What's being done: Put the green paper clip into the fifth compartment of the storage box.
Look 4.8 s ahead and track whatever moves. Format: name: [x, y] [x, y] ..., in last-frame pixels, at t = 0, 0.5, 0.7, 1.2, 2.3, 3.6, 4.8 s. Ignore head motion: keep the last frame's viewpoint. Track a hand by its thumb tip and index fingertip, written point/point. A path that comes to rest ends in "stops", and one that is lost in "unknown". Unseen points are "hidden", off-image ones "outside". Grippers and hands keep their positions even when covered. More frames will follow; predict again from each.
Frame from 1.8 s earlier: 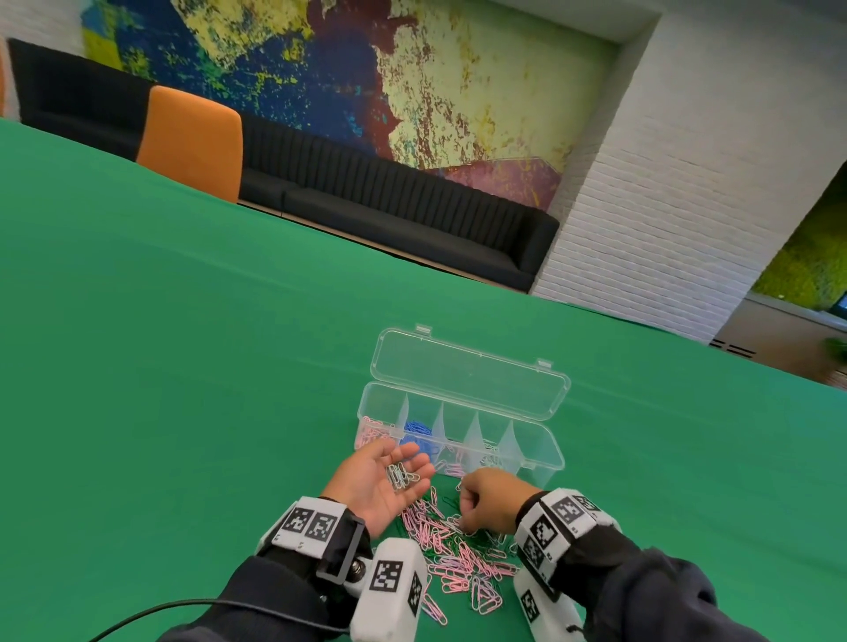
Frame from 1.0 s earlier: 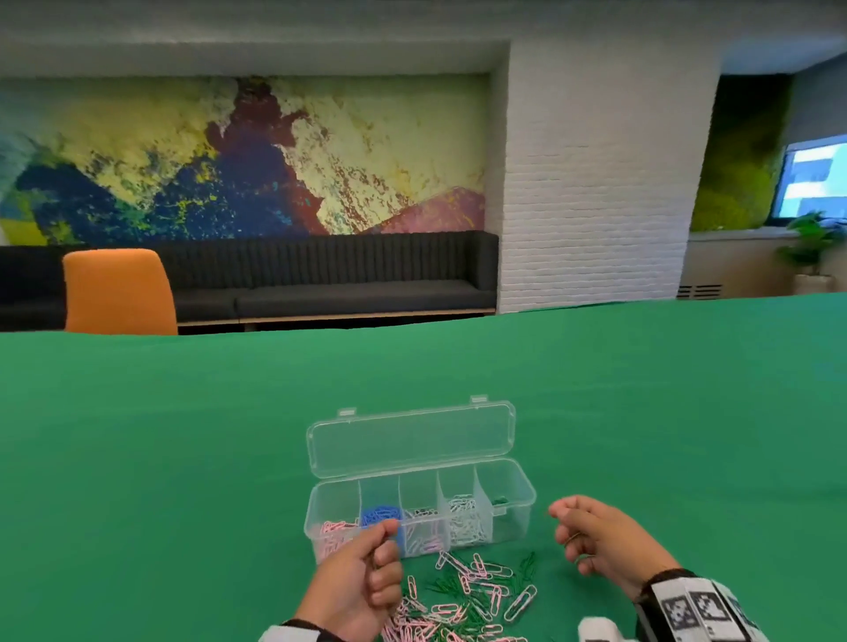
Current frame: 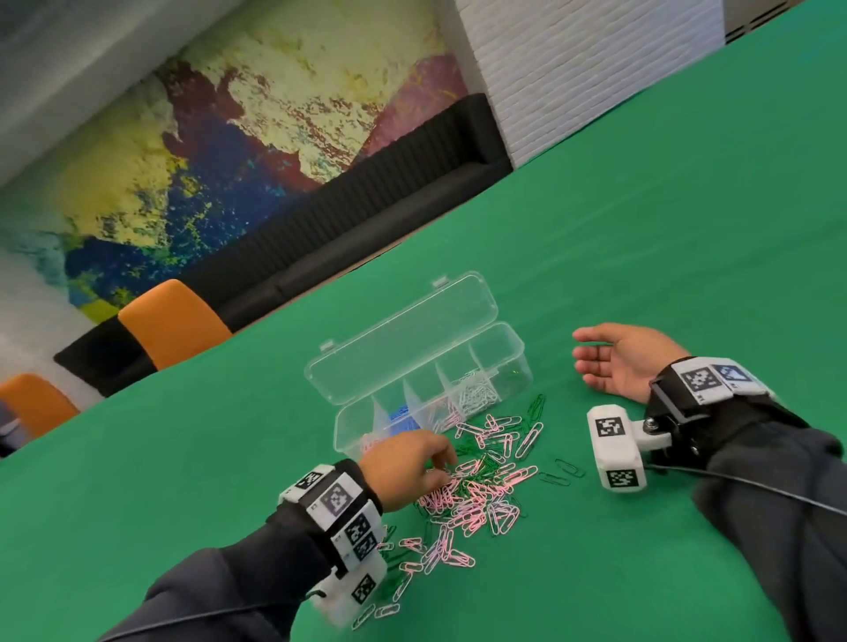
left hand: [453, 467]/[456, 457] [451, 432]/[448, 434] [423, 448]/[432, 420] [484, 499]/[484, 485] [441, 456]/[446, 463] [459, 472]/[447, 470] [417, 426]/[412, 431]

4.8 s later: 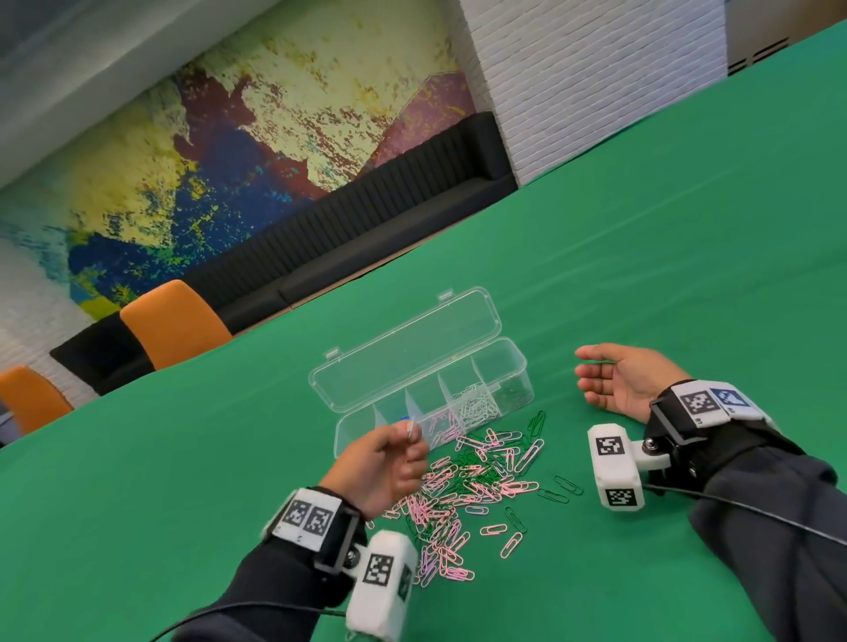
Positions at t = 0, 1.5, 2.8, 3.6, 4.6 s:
left hand: [419, 437]/[414, 442] [433, 490]/[425, 496] [437, 359]/[443, 358] [314, 462]/[321, 454] [329, 458]/[334, 453]
right hand: [582, 354]/[575, 357] [581, 354]/[572, 357] [578, 353]/[574, 356] [426, 487]/[421, 485] [442, 458]/[440, 457]

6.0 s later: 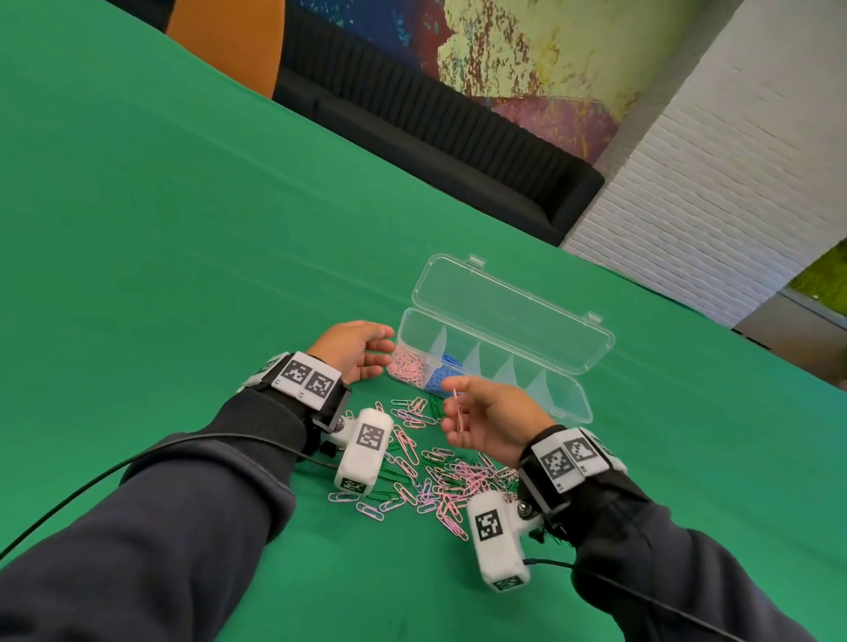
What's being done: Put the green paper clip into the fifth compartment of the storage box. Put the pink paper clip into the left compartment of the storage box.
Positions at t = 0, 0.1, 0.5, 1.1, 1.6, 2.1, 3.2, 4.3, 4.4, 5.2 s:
small bunch of pink paper clips: [459, 410] [447, 423] [479, 416] [535, 403] [468, 345] hidden hidden hidden hidden hidden
left hand: [384, 331]/[393, 333] [383, 329]/[392, 331] [382, 328]/[391, 330] [380, 329]/[391, 333] [369, 321]/[379, 324] [353, 304]/[362, 307] [322, 291]/[329, 292] [354, 315]/[365, 317] [351, 309]/[361, 311] [333, 424]/[357, 410]
right hand: [452, 400]/[442, 386] [421, 398]/[418, 404] [416, 426]/[423, 434] [532, 395]/[524, 386] [496, 306]/[457, 310] [421, 384]/[416, 381] [389, 443]/[395, 437] [495, 292]/[455, 303] [506, 293]/[465, 302] [643, 464]/[595, 442]

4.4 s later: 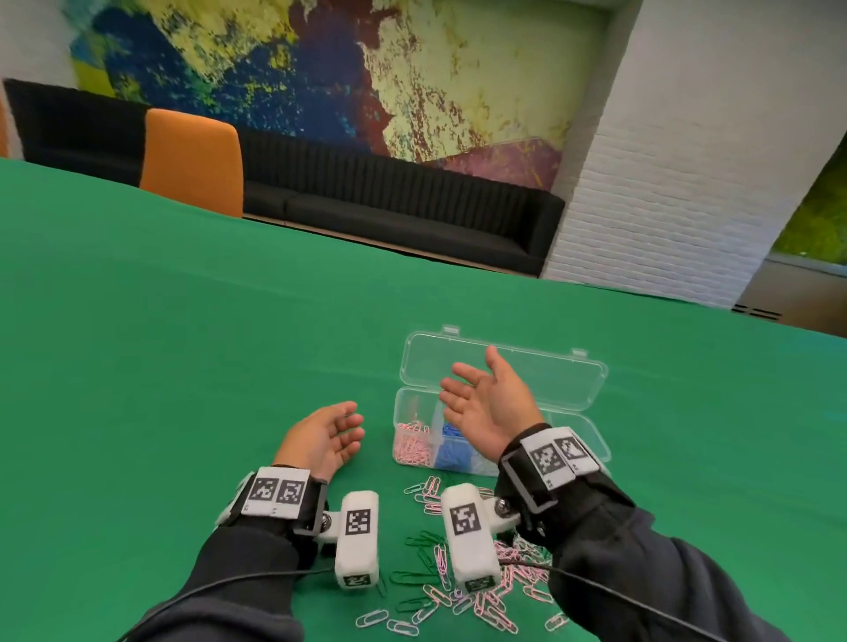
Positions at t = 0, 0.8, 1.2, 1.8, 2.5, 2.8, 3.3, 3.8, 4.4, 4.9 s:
bunch of pink paper clips: hidden hidden hidden hidden [409, 539] [412, 509] [398, 499] [411, 494] [406, 489] [343, 466]
left hand: [345, 407]/[356, 406] [350, 536]/[372, 512] [385, 537]/[379, 529] [416, 525]/[420, 522] [403, 489]/[446, 508] [399, 462]/[440, 474] [383, 452]/[424, 465] [400, 449]/[437, 459] [402, 450]/[433, 458] [334, 431]/[363, 431]
right hand: [487, 355]/[453, 371] [672, 501]/[621, 483] [631, 486]/[612, 483] [461, 575]/[458, 569] [465, 527]/[474, 535] [480, 515]/[476, 508] [502, 532]/[500, 538] [511, 500]/[525, 505] [481, 498]/[486, 502] [457, 480]/[436, 481]

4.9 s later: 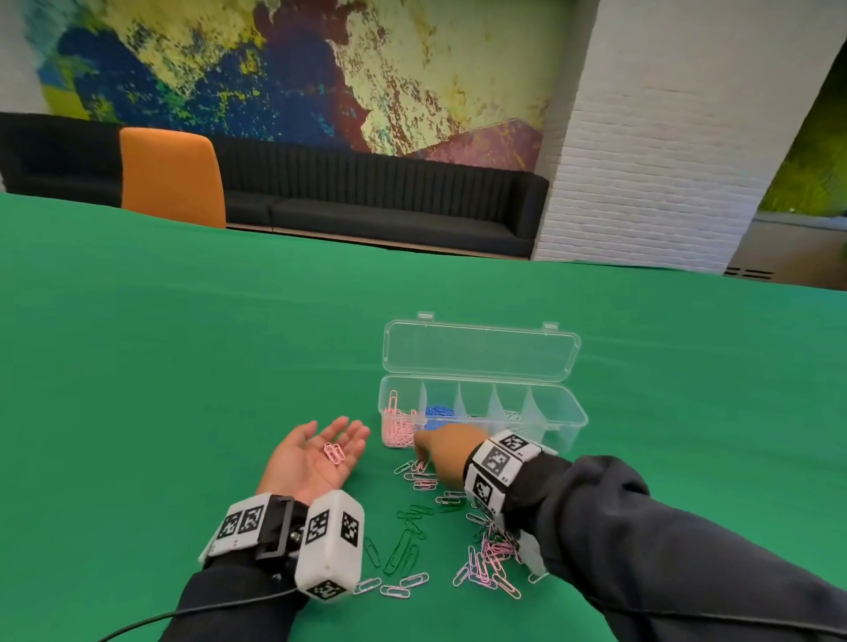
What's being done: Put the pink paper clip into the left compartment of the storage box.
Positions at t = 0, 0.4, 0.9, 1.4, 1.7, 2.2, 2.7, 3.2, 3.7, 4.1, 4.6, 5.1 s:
bunch of pink paper clips: [333, 453] [359, 462] [375, 467] [356, 462] [351, 458] [383, 465] [375, 460] [380, 465] [385, 464] [385, 464] [391, 467] [410, 480]
left hand: [322, 421]/[349, 419] [352, 429]/[378, 428] [373, 435]/[395, 438] [346, 428]/[372, 426] [342, 424]/[362, 423] [375, 432]/[406, 441] [369, 427]/[396, 431] [376, 432]/[401, 434] [381, 431]/[409, 437] [383, 431]/[413, 436] [389, 434]/[418, 437] [412, 444]/[441, 452]
right hand: [443, 456]/[424, 459] [432, 461]/[435, 457] [440, 468]/[444, 470] [423, 483]/[423, 480] [428, 492]/[431, 488] [437, 451]/[436, 451] [454, 463]/[453, 469] [441, 476]/[444, 473] [486, 478]/[475, 467] [485, 462]/[472, 452] [483, 471]/[487, 470] [469, 442]/[468, 445]

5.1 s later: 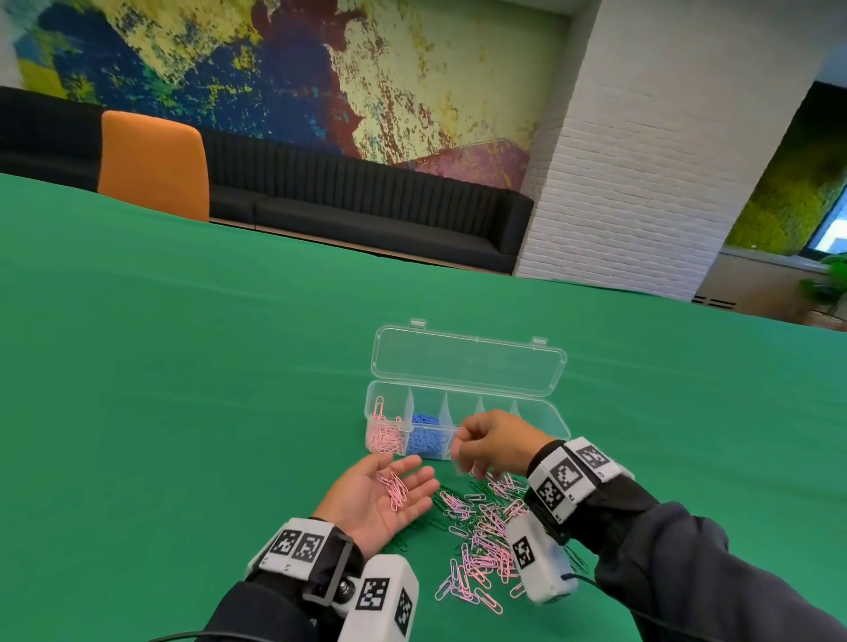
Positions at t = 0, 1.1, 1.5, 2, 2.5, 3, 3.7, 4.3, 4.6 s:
bunch of pink paper clips: [393, 490] [396, 489] [392, 487] [392, 488] [393, 488] [382, 481] [376, 482] [393, 492] [381, 489]
left hand: [397, 453]/[426, 462] [394, 452]/[425, 462] [391, 451]/[422, 459] [389, 451]/[419, 461] [391, 451]/[422, 461] [389, 452]/[395, 464] [363, 442]/[403, 448] [386, 451]/[422, 463] [370, 450]/[409, 456]
right hand: [455, 453]/[455, 456] [475, 506]/[468, 503] [471, 487]/[466, 485] [459, 504]/[471, 497] [474, 481]/[473, 479] [466, 487]/[465, 482] [477, 564]/[480, 561] [450, 528]/[453, 523] [445, 504]/[444, 505]

